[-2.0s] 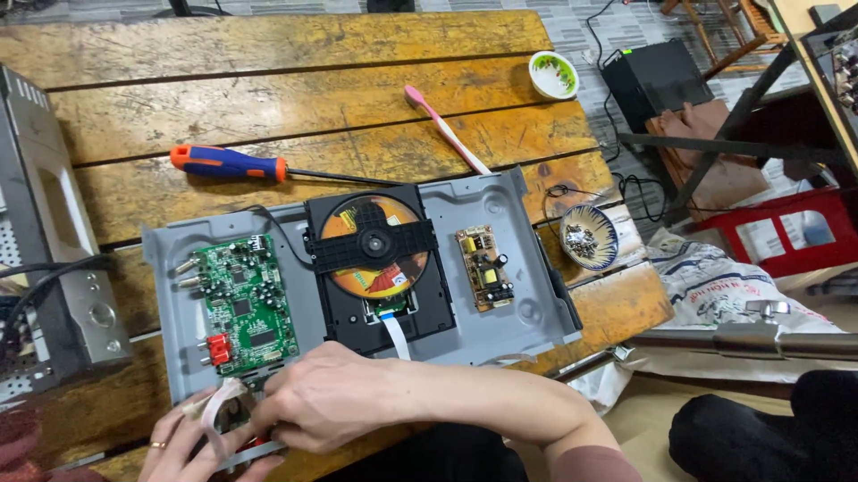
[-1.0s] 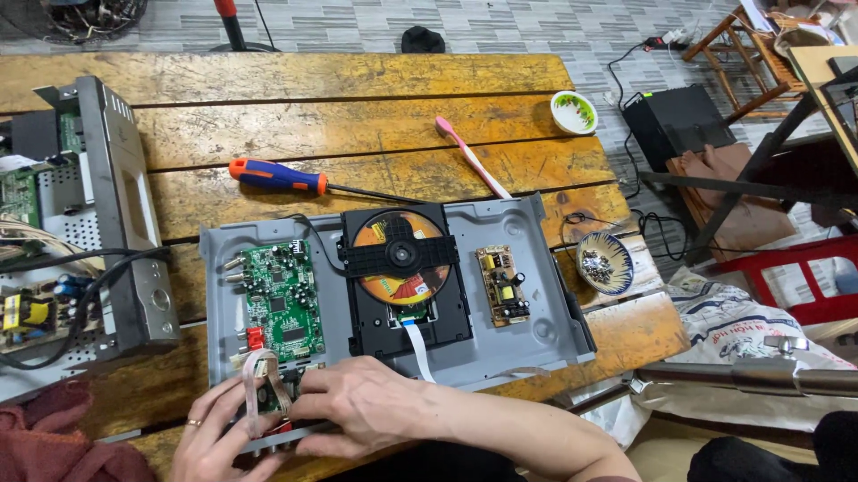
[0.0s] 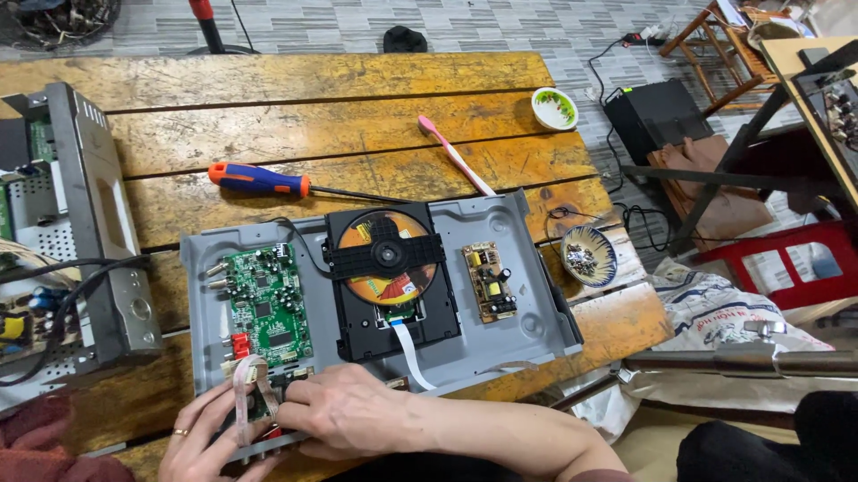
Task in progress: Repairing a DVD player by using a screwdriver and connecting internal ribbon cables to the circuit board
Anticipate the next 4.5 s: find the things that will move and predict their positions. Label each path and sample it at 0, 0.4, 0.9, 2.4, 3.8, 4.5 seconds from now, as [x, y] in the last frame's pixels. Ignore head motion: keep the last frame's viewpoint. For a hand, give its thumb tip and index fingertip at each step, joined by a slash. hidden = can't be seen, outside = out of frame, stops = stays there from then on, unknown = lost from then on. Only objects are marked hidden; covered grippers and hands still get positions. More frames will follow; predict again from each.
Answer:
pink and white ribbon cable bundle with connectors: [247, 379] [251, 392] [248, 400] [304, 394] [308, 395] [306, 413]
left hand: [281, 446]/[271, 411] [290, 445]/[278, 410] [287, 456]/[272, 417] [260, 449]/[213, 437] [231, 446]/[222, 422] [269, 434]/[253, 421]
right hand: [300, 445]/[287, 415] [292, 409]/[285, 404] [273, 425]/[291, 414] [263, 382]/[275, 400] [265, 406]/[275, 419] [299, 402]/[291, 409]

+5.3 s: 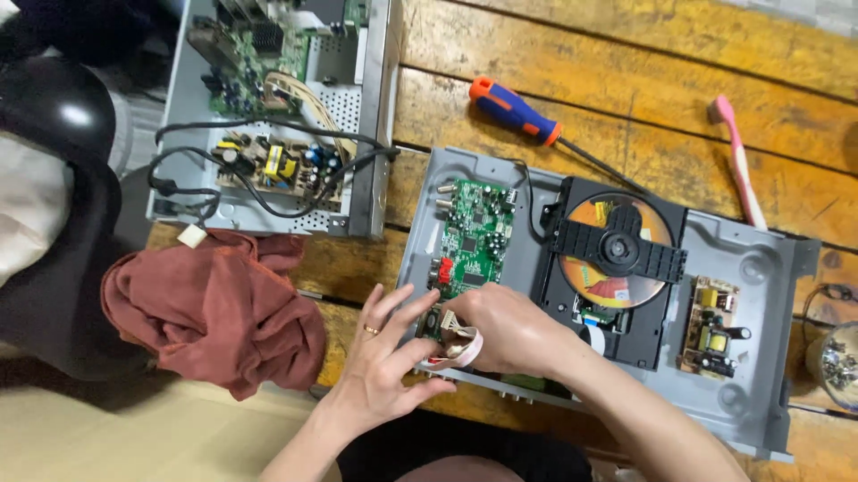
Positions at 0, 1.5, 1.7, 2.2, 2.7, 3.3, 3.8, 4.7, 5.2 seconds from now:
pink and white ribbon cable bundle with connectors: [466, 347] [447, 340] [452, 337] [463, 331] [461, 328] [460, 318] [462, 311] [458, 278] [458, 272]
left hand: [455, 385]/[435, 348] [455, 391]/[450, 339] [454, 390]/[445, 348] [467, 386]/[445, 349] [456, 380]/[457, 336] [457, 367]/[452, 332] [443, 346]/[442, 325] [465, 267]/[466, 258] [461, 277]/[463, 260]
right hand: [434, 356]/[471, 341] [438, 348]/[460, 337] [438, 350]/[462, 340] [445, 342]/[456, 327] [483, 347]/[481, 345] [479, 327]/[482, 315] [462, 326]/[454, 306] [487, 297]/[488, 289] [504, 283]/[499, 259]

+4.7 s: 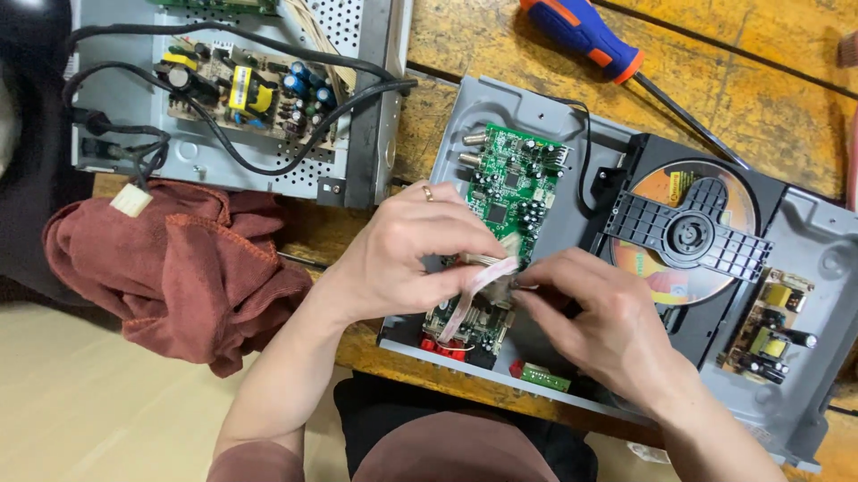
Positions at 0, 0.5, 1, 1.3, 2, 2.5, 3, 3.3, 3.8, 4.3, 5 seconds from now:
pink and white ribbon cable bundle with connectors: [485, 276] [489, 277] [505, 312] [514, 359] [507, 346] [536, 389] [553, 370] [533, 374] [510, 375] [506, 369] [538, 374]
left hand: [499, 272]/[502, 259] [492, 285]/[498, 262] [496, 312]/[510, 269] [467, 308]/[458, 291] [444, 311]/[424, 283] [456, 266]/[448, 270] [461, 287]/[463, 276] [472, 302]/[478, 292] [463, 288]/[469, 280] [390, 349]/[389, 298] [419, 361]/[405, 322]
right hand: [518, 297]/[520, 286] [540, 280]/[537, 247] [526, 292]/[511, 269] [486, 328]/[481, 325] [486, 335]/[484, 347] [502, 323]/[502, 318] [529, 297]/[518, 295] [487, 306]/[501, 301] [464, 314]/[464, 301] [445, 334]/[447, 320] [533, 376]/[530, 363]

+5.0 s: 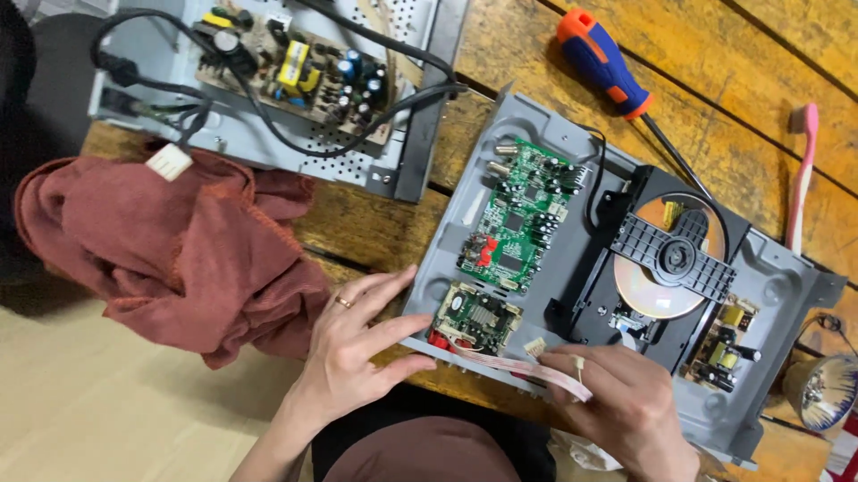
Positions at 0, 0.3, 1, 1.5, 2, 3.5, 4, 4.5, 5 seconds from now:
pink and white ribbon cable bundle with connectors: [550, 375] [549, 349] [525, 359] [532, 353] [543, 349] [566, 365] [545, 326] [534, 317] [531, 315]
left hand: [437, 359]/[426, 319] [439, 359]/[427, 318] [439, 361]/[422, 325] [433, 360]/[421, 323] [500, 393]/[498, 342] [549, 354]/[547, 367] [436, 315]/[436, 308] [412, 319]/[417, 311] [412, 320]/[417, 311]
right hand: [545, 376]/[541, 365] [543, 356]/[538, 343] [481, 338]/[473, 323] [518, 347]/[516, 335] [582, 349]/[555, 327] [571, 367]/[564, 367] [538, 345]/[543, 335] [537, 330]/[531, 318] [535, 327]/[532, 314]

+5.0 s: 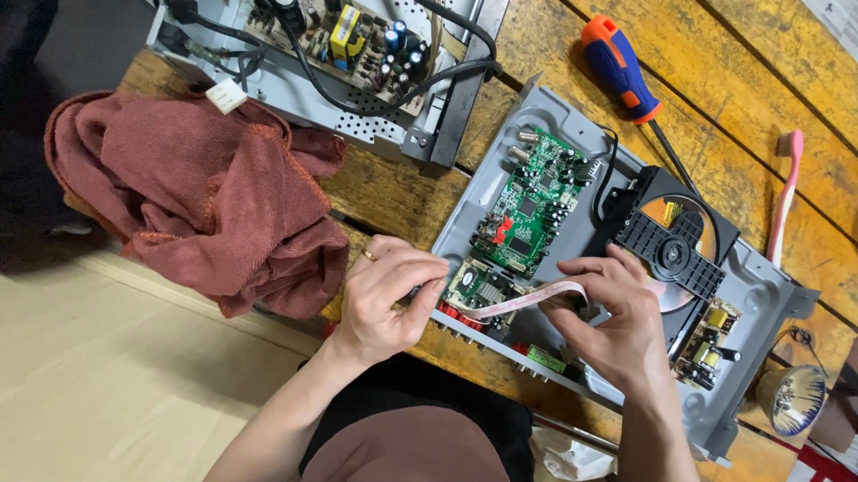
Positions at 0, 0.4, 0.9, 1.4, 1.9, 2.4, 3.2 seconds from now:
pink and white ribbon cable bundle with connectors: [544, 293] [542, 301] [496, 305] [491, 305] [489, 307] [518, 319] [545, 355]
left hand: [443, 278]/[446, 272] [448, 283]/[446, 276] [459, 340]/[461, 324] [439, 328]/[446, 320] [440, 328]/[447, 316] [454, 328]/[463, 312] [506, 313]/[507, 313]
right hand: [548, 305]/[546, 292] [545, 313]/[548, 303] [478, 292]/[484, 296] [464, 276]/[472, 283] [464, 274]/[468, 285] [486, 297]/[491, 298] [520, 337]/[532, 318]

